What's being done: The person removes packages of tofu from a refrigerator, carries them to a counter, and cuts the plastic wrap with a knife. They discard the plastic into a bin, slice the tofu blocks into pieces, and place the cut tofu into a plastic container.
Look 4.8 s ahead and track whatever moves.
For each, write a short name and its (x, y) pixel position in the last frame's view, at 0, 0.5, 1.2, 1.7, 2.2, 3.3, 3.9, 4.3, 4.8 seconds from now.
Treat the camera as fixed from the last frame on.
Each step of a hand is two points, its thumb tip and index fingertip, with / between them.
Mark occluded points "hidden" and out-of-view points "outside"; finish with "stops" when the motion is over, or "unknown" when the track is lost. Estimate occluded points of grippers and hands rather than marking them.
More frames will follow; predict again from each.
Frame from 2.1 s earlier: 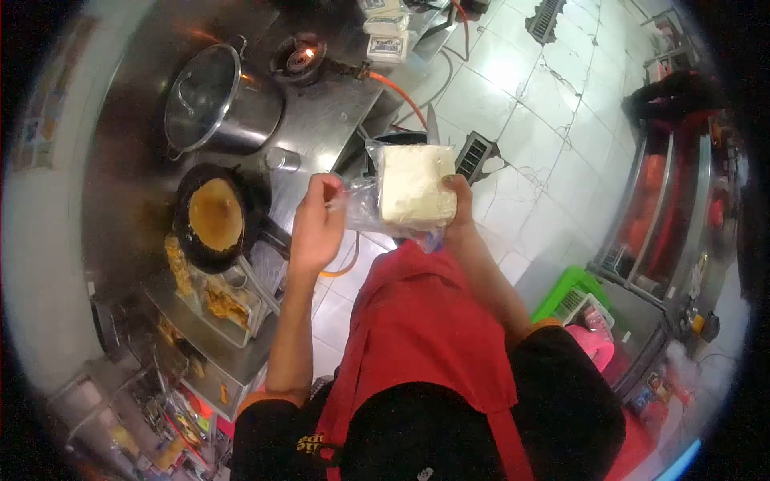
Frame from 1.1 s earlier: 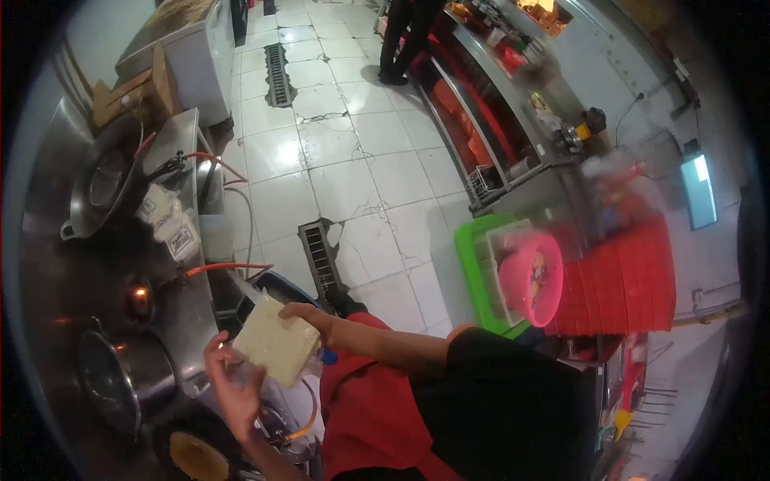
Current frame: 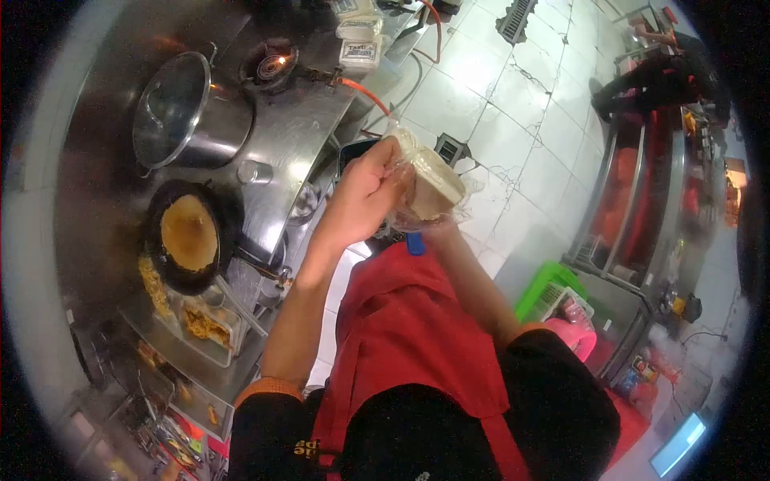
white tofu block: (431, 172) (402, 176) (395, 178) (413, 174) (427, 202) (422, 212) (403, 198) (371, 204) (342, 219)
clear plastic tofu wrapper: (421, 186) (394, 182) (368, 177) (392, 185) (406, 206) (406, 220) (407, 201) (376, 206) (340, 192)
blue-handled knife: (414, 238) (419, 155) (411, 145) (418, 141) (428, 151) (423, 154) (443, 149) (404, 154) (363, 175)
left hand: (404, 169)/(406, 170) (356, 135)/(355, 136) (338, 132)/(333, 120) (379, 165)/(353, 164) (379, 157)/(370, 165) (384, 175)/(398, 168) (387, 188)/(379, 171) (359, 208)/(361, 187) (336, 221)/(327, 204)
right hand: (400, 188)/(401, 161) (423, 163)/(394, 159) (420, 162)/(395, 159) (412, 185)/(396, 177) (450, 177)/(420, 164) (433, 179)/(410, 185) (431, 170)/(418, 149) (394, 192)/(413, 152) (379, 201)/(382, 187)

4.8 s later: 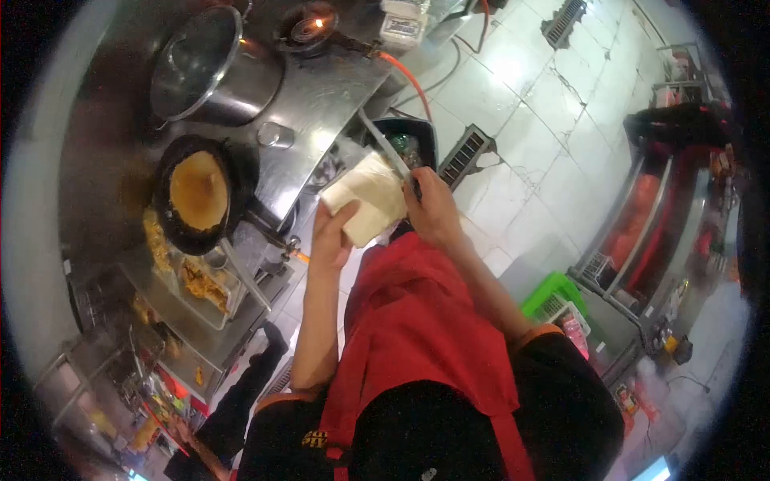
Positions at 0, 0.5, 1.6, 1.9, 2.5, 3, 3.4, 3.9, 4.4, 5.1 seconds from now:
white tofu block: (365, 198) (337, 203) (341, 205) (348, 183) (342, 183) (355, 189) (341, 190) (364, 194) (374, 209) (349, 198)
blue-handled knife: (393, 156) (378, 197) (405, 173) (380, 188) (361, 193) (375, 213) (478, 164) (441, 139) (420, 143) (407, 211)
left hand: (358, 200)/(350, 181) (328, 206)/(321, 192) (296, 222)/(328, 195) (291, 200)/(327, 169) (298, 196)/(321, 162) (321, 195)/(338, 170) (312, 205)/(335, 175) (306, 183)/(346, 166) (320, 188)/(359, 150) (305, 187)/(352, 142)
right hand: (406, 186)/(411, 172) (367, 211)/(380, 187) (418, 207)/(417, 182) (406, 229)/(408, 208) (389, 237)/(394, 228) (401, 248)/(409, 240) (472, 217)/(488, 213) (422, 165)/(419, 150) (408, 180)/(404, 162) (431, 275)/(436, 255)

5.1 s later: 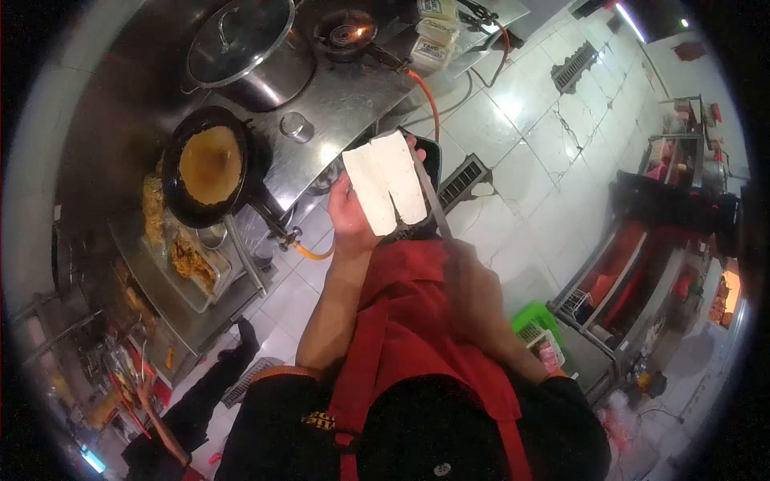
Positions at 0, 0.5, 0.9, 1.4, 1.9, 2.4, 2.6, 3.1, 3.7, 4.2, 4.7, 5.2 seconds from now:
white tofu block: (385, 182) (383, 178) (391, 187) (398, 196) (388, 190) (400, 187) (391, 194) (377, 181) (380, 184) (388, 191) (389, 192) (381, 185)
blue-handled knife: (433, 202) (421, 206) (421, 201) (421, 199) (421, 196) (420, 194) (441, 190) (439, 196) (387, 213) (387, 218) (371, 231) (371, 237)
left hand: (348, 163)/(395, 134) (340, 164)/(388, 129) (344, 177)/(398, 135) (355, 188)/(402, 141) (337, 182)/(391, 140) (332, 179)/(372, 152) (326, 183)/(375, 143) (319, 175)/(358, 132) (325, 174)/(362, 128) (334, 186)/(376, 128) (320, 191)/(371, 141) (306, 184)/(359, 135)
right hand: (447, 261)/(452, 244) (432, 260)/(438, 240) (428, 250)/(433, 233) (423, 242)/(419, 222) (437, 233)/(441, 184) (455, 237)/(456, 187) (462, 245)/(434, 215) (447, 235)/(437, 238) (402, 265)/(409, 253) (397, 263)/(404, 255) (384, 262)/(388, 256) (403, 235)/(410, 285)

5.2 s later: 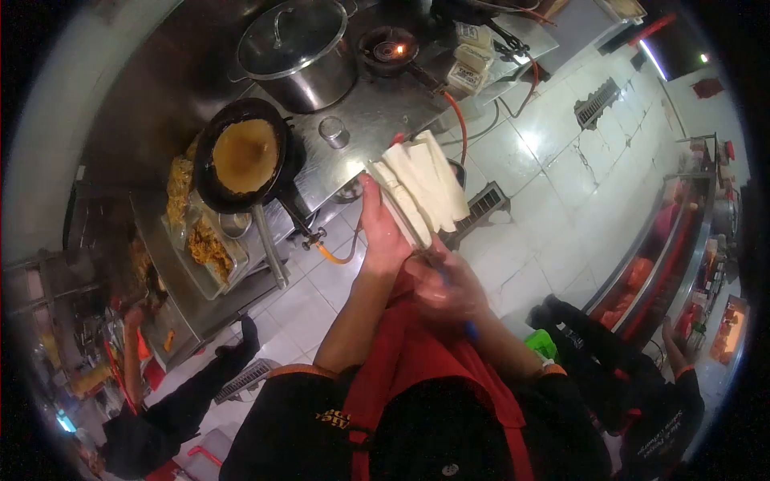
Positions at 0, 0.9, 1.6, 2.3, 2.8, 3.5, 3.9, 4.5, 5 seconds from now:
white tofu block: (419, 189) (490, 147) (463, 103) (466, 111) stops
blue-handled knife: (410, 231) (503, 220) (503, 215) (504, 215) (527, 180) (531, 167) (537, 107) (486, 129) (472, 146)
white tofu block: (473, 57) (473, 57) (473, 57) (473, 57) (473, 57) (468, 45) (473, 99) (444, 155) (417, 181)
clear plastic tofu wrapper: (473, 57) (473, 57) (473, 57) (473, 57) (473, 57) (471, 45) (478, 97) (446, 156) (422, 182)
left hand: (359, 172)/(410, 136) (498, 131)/(496, 131) (476, 100)/(469, 97) (478, 110)/(474, 95) (493, 68)/(488, 51) (475, 45)/(466, 41) (448, 74)/(457, 80) (401, 133)/(445, 124) (379, 164)/(409, 148)
right hand: (439, 233)/(443, 279) (499, 225)/(497, 231) (509, 218)/(503, 221) (510, 218)/(503, 220) (527, 187)/(525, 189) (529, 173)/(527, 176) (532, 115)/(526, 111) (476, 148)/(475, 145) (463, 173)/(464, 167)

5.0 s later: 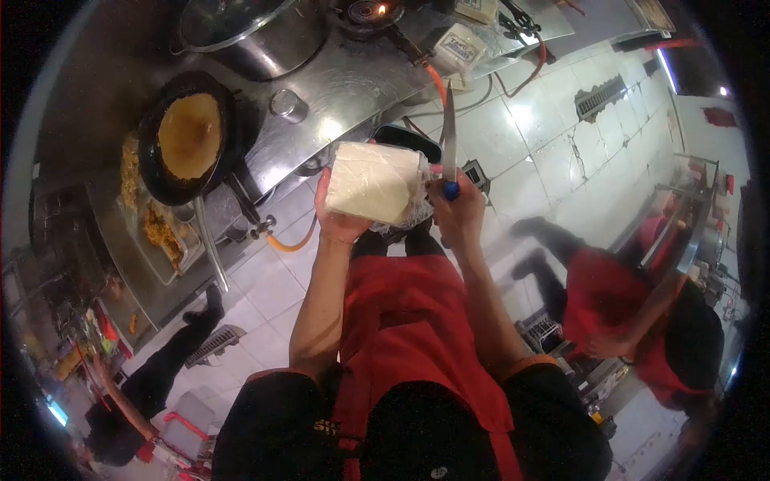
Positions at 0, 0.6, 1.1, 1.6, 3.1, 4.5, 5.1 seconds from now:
blue-handled knife: (449, 147) (450, 141) (469, 207) (476, 211) (424, 193) (530, 154) (531, 166)
white tofu block: (374, 183) (375, 172) (370, 156) (384, 158) (384, 165) (450, 161) (455, 141)
clear plastic tofu wrapper: (380, 184) (380, 176) (385, 161) (395, 162) (390, 165) (441, 160) (452, 142)
left hand: (325, 164)/(367, 142) (322, 151)/(370, 135) (314, 135)/(364, 117) (331, 134)/(381, 118) (351, 182)/(378, 144) (452, 224)/(380, 170) (409, 208)/(466, 163)
right hand: (431, 181)/(435, 171) (429, 185)/(427, 183) (494, 238)/(504, 226) (497, 229)/(503, 221) (434, 212)/(446, 207) (500, 196)/(467, 175) (502, 187)/(467, 140)

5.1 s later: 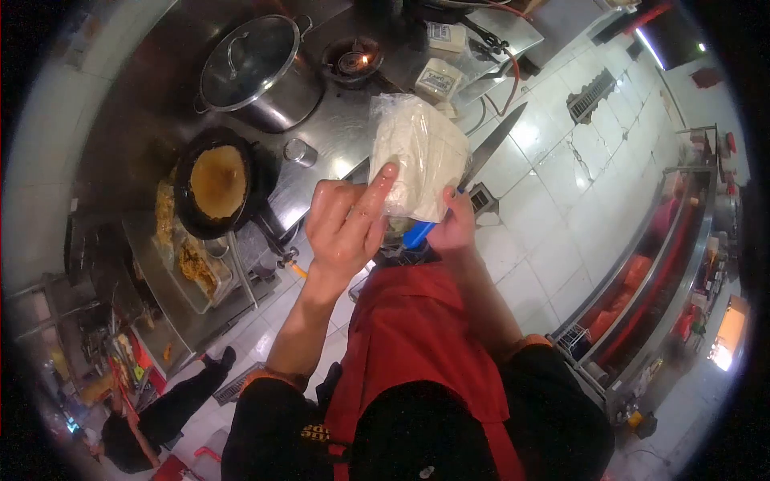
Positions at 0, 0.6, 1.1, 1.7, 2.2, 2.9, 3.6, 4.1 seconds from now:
blue-handled knife: (475, 164) (483, 159) (491, 177) (529, 191) (536, 209) (454, 181) (427, 204) (380, 204)
white tofu block: (419, 159) (427, 208) (439, 243) (460, 215) (495, 200) (401, 172) (366, 177) (367, 187)
clear plastic tofu wrapper: (409, 159) (414, 212) (434, 228) (398, 209) (400, 221) hidden hidden hidden
left hand: (371, 205)/(388, 164) (393, 143)/(414, 145) (440, 157)/(443, 151) (356, 195)/(357, 190) (386, 198)/(387, 197) (342, 176)/(385, 147) (299, 193)/(344, 156) (298, 191)/(349, 163)
right hand: (449, 184)/(425, 156) (463, 197)/(441, 172) (474, 240)/(448, 199) (497, 216)/(485, 192) (520, 210)/(509, 202) (432, 176)/(423, 172) (422, 221)/(424, 204) (404, 247)/(411, 236)

